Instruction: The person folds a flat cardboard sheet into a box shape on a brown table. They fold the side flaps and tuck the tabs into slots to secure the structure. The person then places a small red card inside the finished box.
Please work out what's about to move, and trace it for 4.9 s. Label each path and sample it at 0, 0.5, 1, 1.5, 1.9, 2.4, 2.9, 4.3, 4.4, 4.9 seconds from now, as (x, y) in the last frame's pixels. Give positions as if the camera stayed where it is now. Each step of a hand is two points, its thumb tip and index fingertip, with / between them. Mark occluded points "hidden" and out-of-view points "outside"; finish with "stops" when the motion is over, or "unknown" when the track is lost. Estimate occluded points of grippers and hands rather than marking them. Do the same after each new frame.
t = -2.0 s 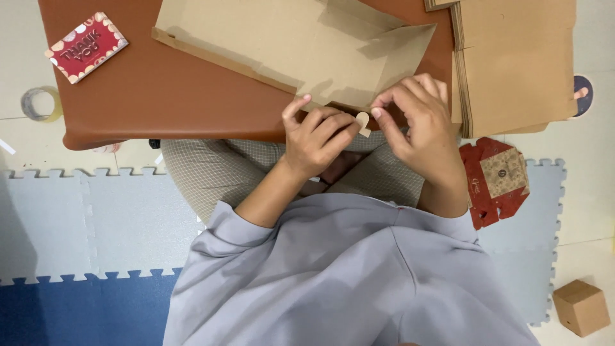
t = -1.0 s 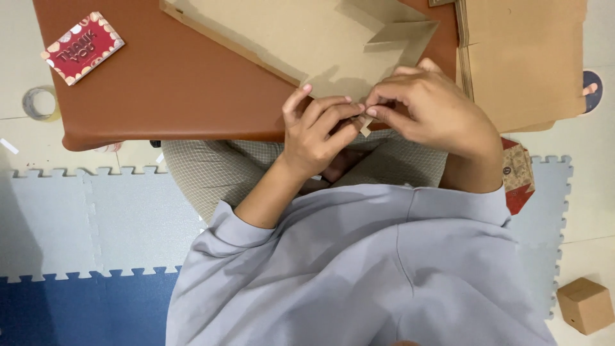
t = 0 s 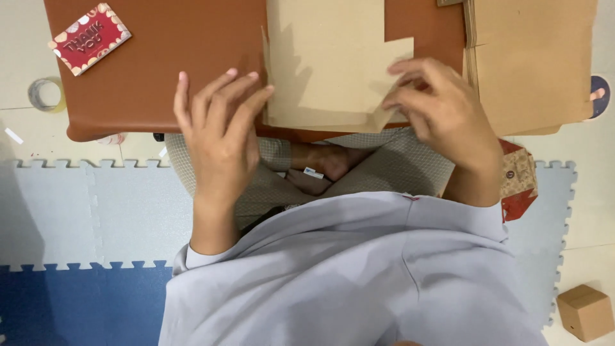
brown cardboard box: (329, 60) (285, 64) (289, 58) (297, 49) (297, 49) (298, 48) (298, 49) (303, 50) (296, 52) (284, 53)
left hand: (252, 107)/(270, 96) (294, 124)/(288, 127) (278, 121)/(280, 122) (250, 112)/(250, 110) (246, 118)/(250, 116) (246, 112)/(250, 114) (245, 111)/(253, 116) (274, 108)/(280, 117) (278, 106)/(285, 116) (288, 111)/(287, 126)
right hand: (396, 98)/(390, 104) (360, 125)/(351, 118) (298, 132)/(299, 137) (269, 132)/(278, 139) (260, 143)/(264, 143) (260, 139)/(263, 140) (258, 128)/(263, 137) (320, 94)/(329, 94) (308, 96)/(315, 96) (298, 92)/(296, 103)

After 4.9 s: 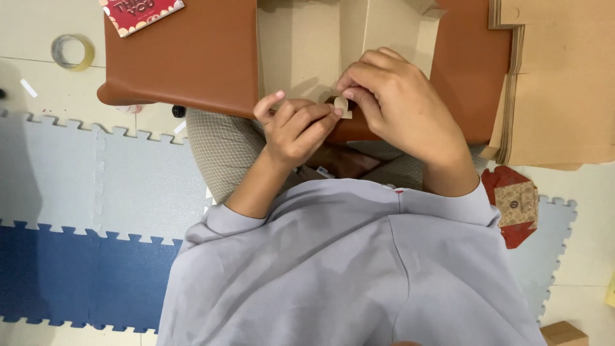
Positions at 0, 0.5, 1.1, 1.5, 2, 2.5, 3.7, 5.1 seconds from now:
brown cardboard box: (344, 43) (343, 43) (342, 42) (339, 38) (339, 33) (341, 29) (369, 45) (370, 47)
left hand: (335, 102)/(329, 118) (334, 103)/(334, 114) (333, 99)/(327, 119) (338, 96)/(328, 116) (332, 92)/(344, 78) (343, 88)/(339, 71) (361, 98)/(361, 104) (354, 83)/(403, 73)
right hand: (350, 85)/(345, 95) (359, 86)/(355, 94) (355, 83)/(347, 100) (356, 87)/(360, 93) (355, 82)/(359, 79) (364, 76)/(361, 78) (367, 119)/(366, 123) (378, 104)/(382, 123)

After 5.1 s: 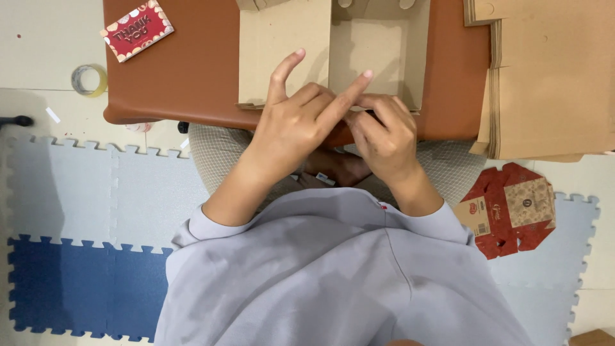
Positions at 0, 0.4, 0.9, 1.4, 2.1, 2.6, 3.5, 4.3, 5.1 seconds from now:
brown cardboard box: (334, 50) (336, 50) (336, 53) (335, 53) (350, 47) (357, 48) (363, 49) (364, 49) (380, 58)
left hand: (324, 85)/(365, 72) (325, 107)/(326, 94) (335, 107)/(334, 105) (274, 114)/(252, 89) (293, 122)/(288, 116) (294, 116)/(299, 114) (303, 113)/(306, 115) (303, 113)/(310, 119) (263, 71)/(302, 59)
right hand: (350, 103)/(356, 121) (347, 104)/(347, 109) (345, 106)/(347, 106) (343, 101)/(342, 107) (315, 114)/(314, 112) (315, 120)/(313, 129) (316, 126)/(316, 136) (318, 120)/(320, 129) (384, 135)/(372, 146)

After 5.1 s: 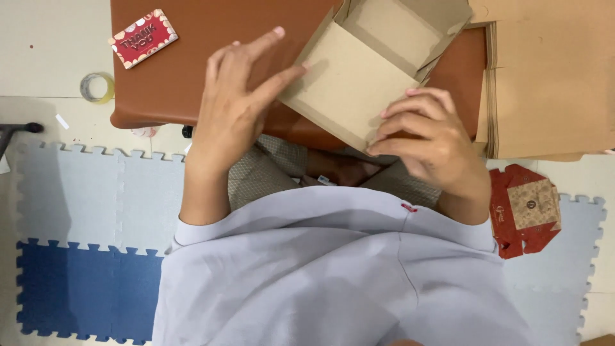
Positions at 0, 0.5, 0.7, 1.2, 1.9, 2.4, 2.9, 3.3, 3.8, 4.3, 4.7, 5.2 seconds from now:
brown cardboard box: (377, 62) (412, 60) (416, 65) (418, 65) (416, 56) (416, 53) (411, 53) (410, 51) (411, 45) (399, 37) (372, 28) (374, 24)
left hand: (264, 77)/(301, 65) (395, 113)/(416, 114) (410, 136)/(414, 126) (409, 139)/(408, 150) (408, 134)/(404, 144) (406, 134)/(414, 136) (405, 136)/(402, 143) (408, 130)/(401, 141) (407, 122)/(425, 120) (409, 106)/(404, 70) (325, 120)/(314, 75) (241, 61)/(247, 51)
right hand: (383, 137)/(371, 148) (458, 136)/(442, 120) (423, 143)/(425, 147) (433, 129)/(436, 132) (421, 125)/(423, 131) (420, 124)/(422, 126) (414, 125)/(416, 133) (418, 121)/(411, 124) (437, 112)/(421, 107) (443, 102)/(432, 106) (480, 27)/outside (356, 104)/(358, 101)

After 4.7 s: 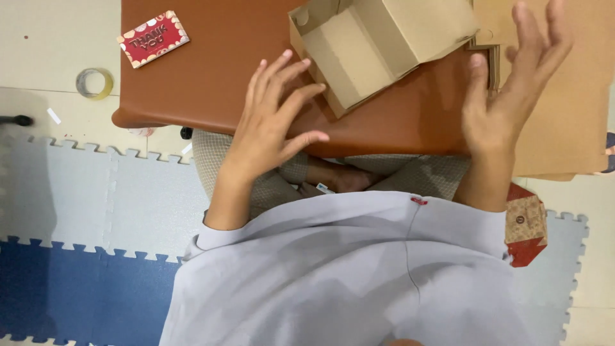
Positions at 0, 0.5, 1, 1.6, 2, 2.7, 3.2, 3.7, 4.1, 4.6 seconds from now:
brown cardboard box: (380, 46) (380, 41) (386, 34) (389, 32) (388, 46) (388, 46) (391, 42) (389, 46) (401, 52) (395, 52)
stack of red thank-you cards: (154, 38) (154, 38) (157, 40) (211, 78) stops
single red thank-you card: hidden hidden hidden (208, 70) (293, 63) (368, 69) (366, 67) (366, 67) (366, 67) hidden
left hand: (329, 131)/(320, 87) (249, 69)/(256, 60) (167, 68)/(150, 34) (196, 86)/(208, 75) (270, 62)/(272, 64) (353, 56)/(348, 68) unknown
right hand: (481, 52)/(514, 11) (359, 116)/(360, 114) (418, 100)/(416, 103) (420, 101)/(418, 102) (375, 98)/(384, 74) (403, 64)/(398, 76) outside/(478, 18) outside/(476, 6) (454, 43)/(458, 14) (426, 106)/(443, 64)

